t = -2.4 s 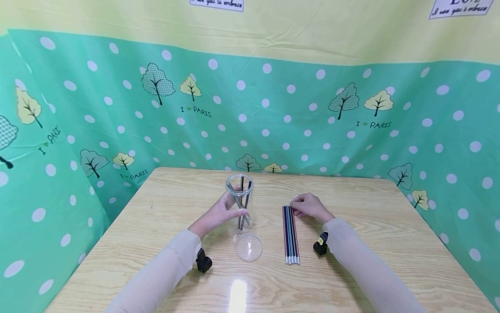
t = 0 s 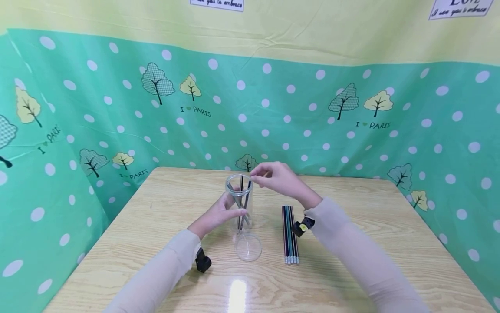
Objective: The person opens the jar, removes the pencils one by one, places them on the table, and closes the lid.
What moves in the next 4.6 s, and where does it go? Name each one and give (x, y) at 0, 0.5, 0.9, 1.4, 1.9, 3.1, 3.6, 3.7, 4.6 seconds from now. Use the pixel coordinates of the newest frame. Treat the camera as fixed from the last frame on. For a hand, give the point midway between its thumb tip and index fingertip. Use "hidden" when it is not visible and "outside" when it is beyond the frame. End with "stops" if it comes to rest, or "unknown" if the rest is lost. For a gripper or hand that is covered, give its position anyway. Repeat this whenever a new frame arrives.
blue and black striped pencil: (245, 206) (246, 206) (246, 206) (246, 206) (246, 197) (258, 166) (267, 156) (269, 153) (294, 164)
right hand: (248, 179) (244, 182) (245, 183) (246, 183) (248, 173) (269, 136) (284, 125) (286, 124) (301, 126)

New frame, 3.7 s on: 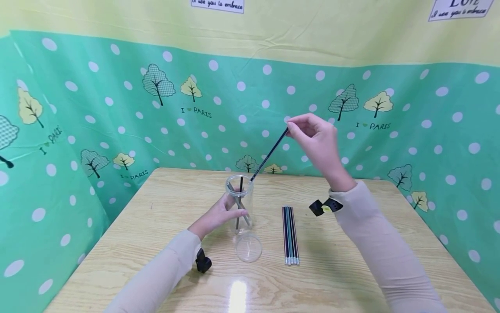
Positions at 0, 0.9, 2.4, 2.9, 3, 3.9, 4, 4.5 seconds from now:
blue and black striped pencil: (270, 154) (294, 164) (301, 201) (301, 220) (301, 224) (298, 233) stops
right hand: (286, 125) (301, 127) (298, 167) (296, 186) (295, 190) (292, 205) (292, 206) (291, 209)

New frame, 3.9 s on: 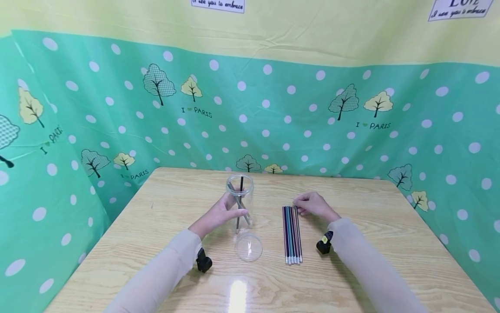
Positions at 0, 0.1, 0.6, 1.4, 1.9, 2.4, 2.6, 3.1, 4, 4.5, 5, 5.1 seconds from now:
right hand: (292, 205) (293, 206) (291, 209) (292, 207) (291, 198) (280, 187) (274, 184) (258, 178) (239, 178) (240, 181) (238, 184) (237, 185)

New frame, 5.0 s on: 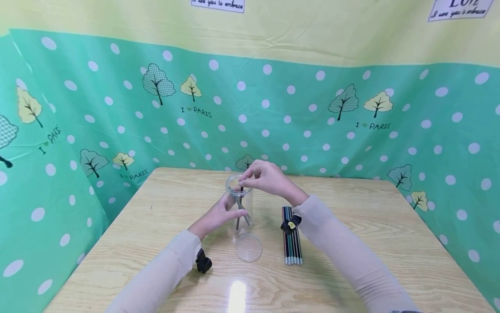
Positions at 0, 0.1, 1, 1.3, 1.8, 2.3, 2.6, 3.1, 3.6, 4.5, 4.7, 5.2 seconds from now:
black pencil with yellowish stripes: (240, 205) (240, 205) (247, 192) (248, 188) (255, 175) (260, 170) (265, 166) (273, 162) (282, 160) (305, 175) (304, 187) (303, 207)
right hand: (238, 184) (237, 185) (247, 165) (253, 159) (264, 148) (274, 141) (283, 138) (294, 134) (304, 131) (306, 139) (302, 149) (301, 170)

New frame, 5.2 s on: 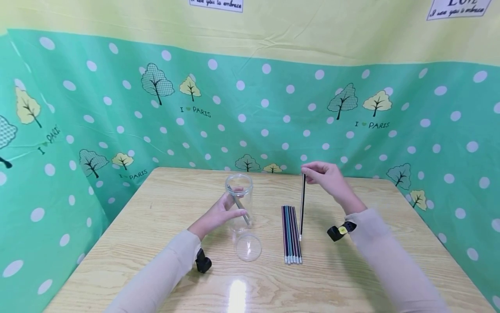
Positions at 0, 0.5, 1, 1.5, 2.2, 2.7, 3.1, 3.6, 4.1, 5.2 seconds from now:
black pencil with yellowish stripes: (302, 206) (306, 221) (304, 231) (302, 233) stops
right hand: (300, 169) (302, 186) (300, 197) (297, 203) (294, 207) (293, 207) (293, 207) (294, 203) (288, 192) (257, 182)

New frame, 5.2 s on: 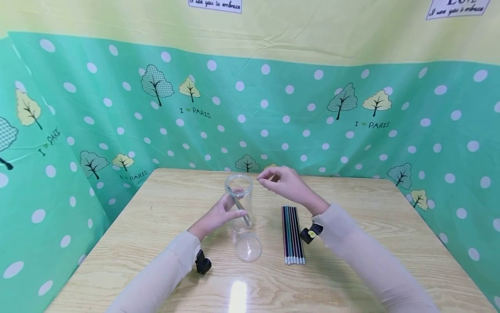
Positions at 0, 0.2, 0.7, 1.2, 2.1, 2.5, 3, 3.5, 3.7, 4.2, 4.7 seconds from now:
teal green pencil: (238, 204) (238, 204) (238, 204) (238, 204) (239, 205) (240, 205) (238, 206) (241, 201) (242, 195) (249, 184) (256, 171)
right hand: (256, 182) (251, 182) (237, 181) (229, 182) (226, 189) (227, 190) (230, 184) (236, 176) (240, 169) (253, 153) (266, 142)

